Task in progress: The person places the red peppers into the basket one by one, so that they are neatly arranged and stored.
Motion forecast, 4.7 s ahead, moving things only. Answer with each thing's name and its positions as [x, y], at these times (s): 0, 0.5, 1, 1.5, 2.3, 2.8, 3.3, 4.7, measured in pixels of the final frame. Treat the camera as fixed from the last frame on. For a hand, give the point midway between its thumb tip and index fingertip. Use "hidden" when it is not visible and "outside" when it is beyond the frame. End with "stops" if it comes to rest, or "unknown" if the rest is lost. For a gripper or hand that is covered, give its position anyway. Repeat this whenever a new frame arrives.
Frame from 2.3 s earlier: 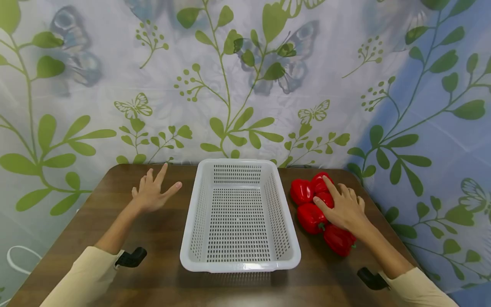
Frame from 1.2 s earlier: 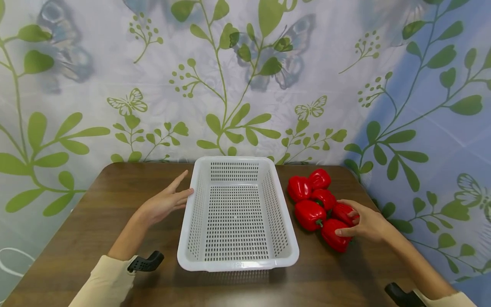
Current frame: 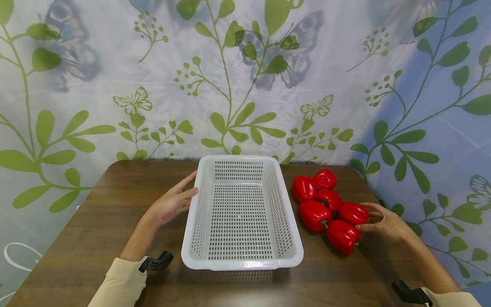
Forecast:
red bell pepper: [353, 214] [353, 214] [356, 212] [355, 198] [318, 173] [289, 166] [262, 161] [221, 174]
right hand: [365, 216] [366, 217] [367, 210] [366, 195] [324, 167] [295, 159] [265, 154] [219, 169]

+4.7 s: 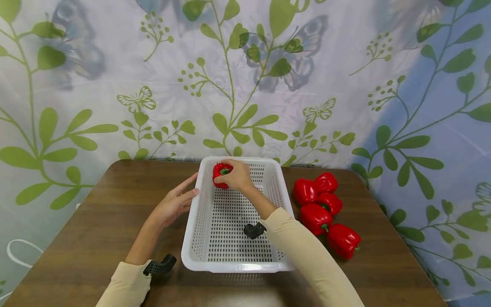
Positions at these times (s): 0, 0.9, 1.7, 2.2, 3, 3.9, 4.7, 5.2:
right hand: [221, 170] [219, 177] [221, 173] [233, 168] [269, 167] [321, 191] [348, 223] [352, 236]

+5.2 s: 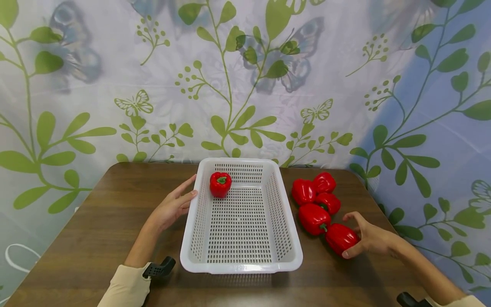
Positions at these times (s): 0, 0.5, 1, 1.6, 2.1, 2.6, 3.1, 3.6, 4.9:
red bell pepper: [341, 240] [341, 240] [344, 239] [348, 227] [343, 204] [324, 186] [300, 175] [282, 168] [260, 172]
right hand: [350, 236] [351, 239] [352, 237] [353, 223] [342, 199] [322, 180] [301, 170] [282, 162] [260, 170]

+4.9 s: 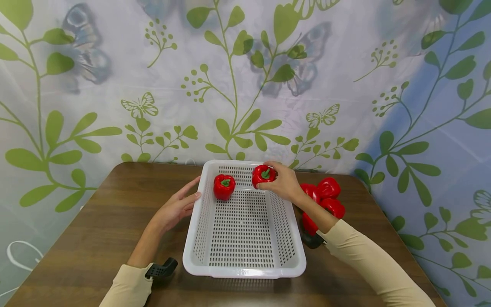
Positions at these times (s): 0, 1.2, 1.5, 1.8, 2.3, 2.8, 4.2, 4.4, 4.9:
red bell pepper: [265, 177] [256, 190] stops
right hand: [265, 174] [256, 189] [256, 191] [256, 191] [256, 189] [256, 189] [296, 186] [306, 191] [324, 207]

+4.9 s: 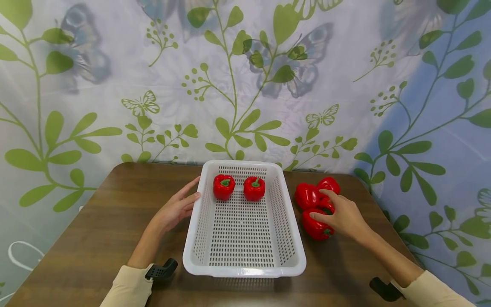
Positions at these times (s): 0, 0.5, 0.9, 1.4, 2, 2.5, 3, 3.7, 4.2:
red bell pepper: [317, 224] [317, 224] [316, 222] [317, 223] [317, 214] [316, 194] [296, 182] [264, 169] [239, 180]
right hand: [321, 203] [323, 217] [321, 223] [321, 223] [319, 212] [319, 189] [300, 178] [266, 164] [239, 176]

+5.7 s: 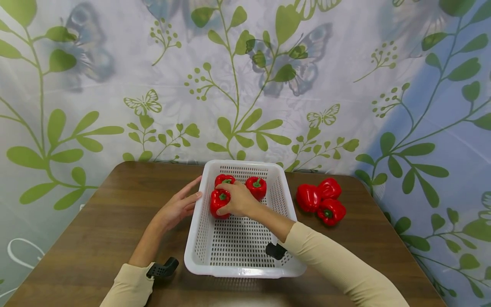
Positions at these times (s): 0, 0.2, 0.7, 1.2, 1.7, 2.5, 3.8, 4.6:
right hand: [220, 201] [220, 201] [223, 193] [247, 180] [275, 172] [320, 185] [333, 212] [336, 212]

